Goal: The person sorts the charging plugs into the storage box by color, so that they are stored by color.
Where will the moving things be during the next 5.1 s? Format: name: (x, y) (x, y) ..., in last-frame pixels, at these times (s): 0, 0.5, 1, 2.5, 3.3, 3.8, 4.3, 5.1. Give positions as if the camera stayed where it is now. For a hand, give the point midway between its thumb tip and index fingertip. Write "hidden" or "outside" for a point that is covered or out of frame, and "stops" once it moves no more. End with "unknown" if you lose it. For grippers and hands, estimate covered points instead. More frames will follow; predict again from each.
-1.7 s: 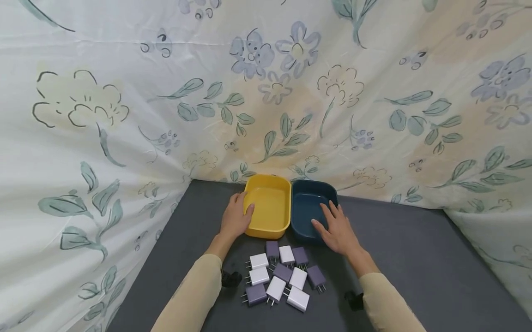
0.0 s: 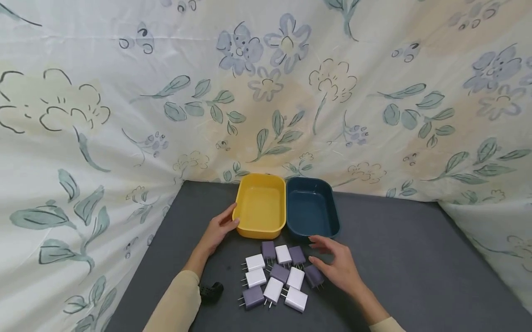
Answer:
purple charging plug: (313, 276) (313, 276) (313, 276) (315, 263) (313, 234) (312, 223) (310, 217) (307, 212)
right hand: (311, 250) (313, 265) (316, 274) (321, 262) (320, 234) (319, 222) (317, 217) (313, 209)

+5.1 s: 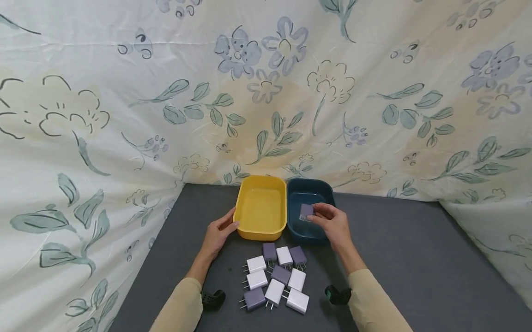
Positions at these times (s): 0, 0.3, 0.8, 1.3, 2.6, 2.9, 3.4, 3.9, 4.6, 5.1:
purple charging plug: (307, 213) (306, 216) (300, 232) stops
right hand: (313, 211) (315, 209) (318, 209) (318, 212) (326, 231) (320, 240) (310, 250) (305, 252) (301, 254) (301, 255)

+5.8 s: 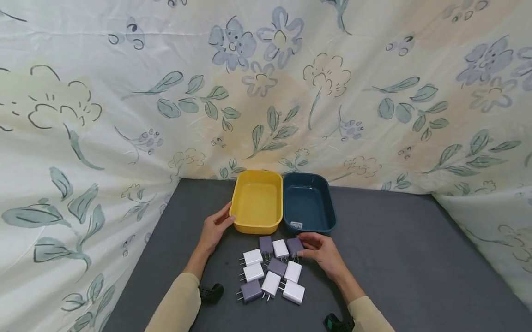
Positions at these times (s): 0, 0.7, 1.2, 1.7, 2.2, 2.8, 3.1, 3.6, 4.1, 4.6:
purple charging plug: (294, 246) (294, 246) (294, 242) (295, 237) (297, 231) (303, 211) (304, 207) (307, 209) (313, 202) (313, 202)
right hand: (299, 245) (299, 244) (300, 241) (301, 236) (303, 230) (308, 209) (309, 205) (313, 199) (313, 205) (307, 213)

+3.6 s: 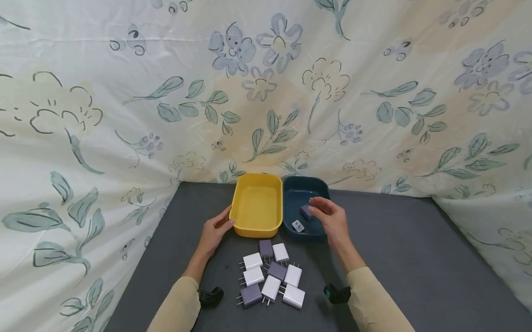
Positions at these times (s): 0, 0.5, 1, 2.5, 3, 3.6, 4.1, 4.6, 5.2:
white charging plug: (293, 276) (293, 276) (293, 276) (293, 276) (292, 275) (293, 275) (293, 274) (298, 263) (299, 264)
right hand: (313, 203) (313, 208) (306, 217) (299, 253) (295, 263) (294, 269) (298, 267) (305, 258) (304, 262)

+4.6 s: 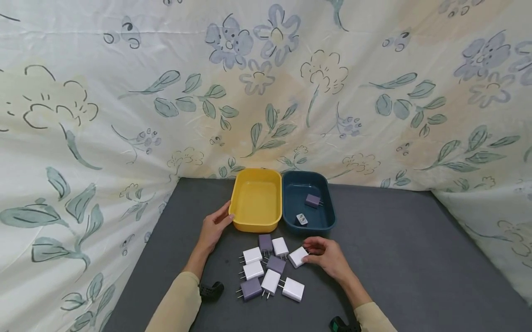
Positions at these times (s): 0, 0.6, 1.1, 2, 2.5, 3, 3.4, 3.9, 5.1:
white charging plug: (298, 257) (298, 258) (299, 257) (299, 252) (294, 248) (288, 246) (281, 241) (278, 231) (273, 210)
right hand: (304, 252) (304, 256) (304, 254) (306, 249) (301, 245) (294, 243) (287, 239) (285, 229) (281, 209)

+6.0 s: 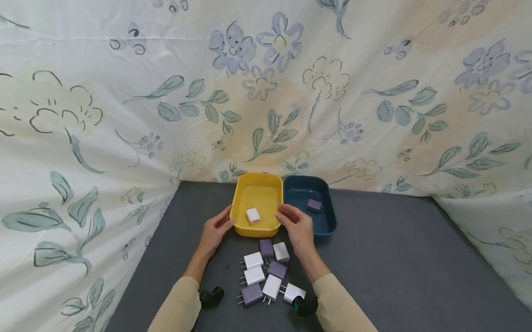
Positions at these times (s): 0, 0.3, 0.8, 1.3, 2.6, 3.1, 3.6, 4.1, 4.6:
right hand: (279, 210) (280, 216) (279, 221) (282, 228) (284, 246) stops

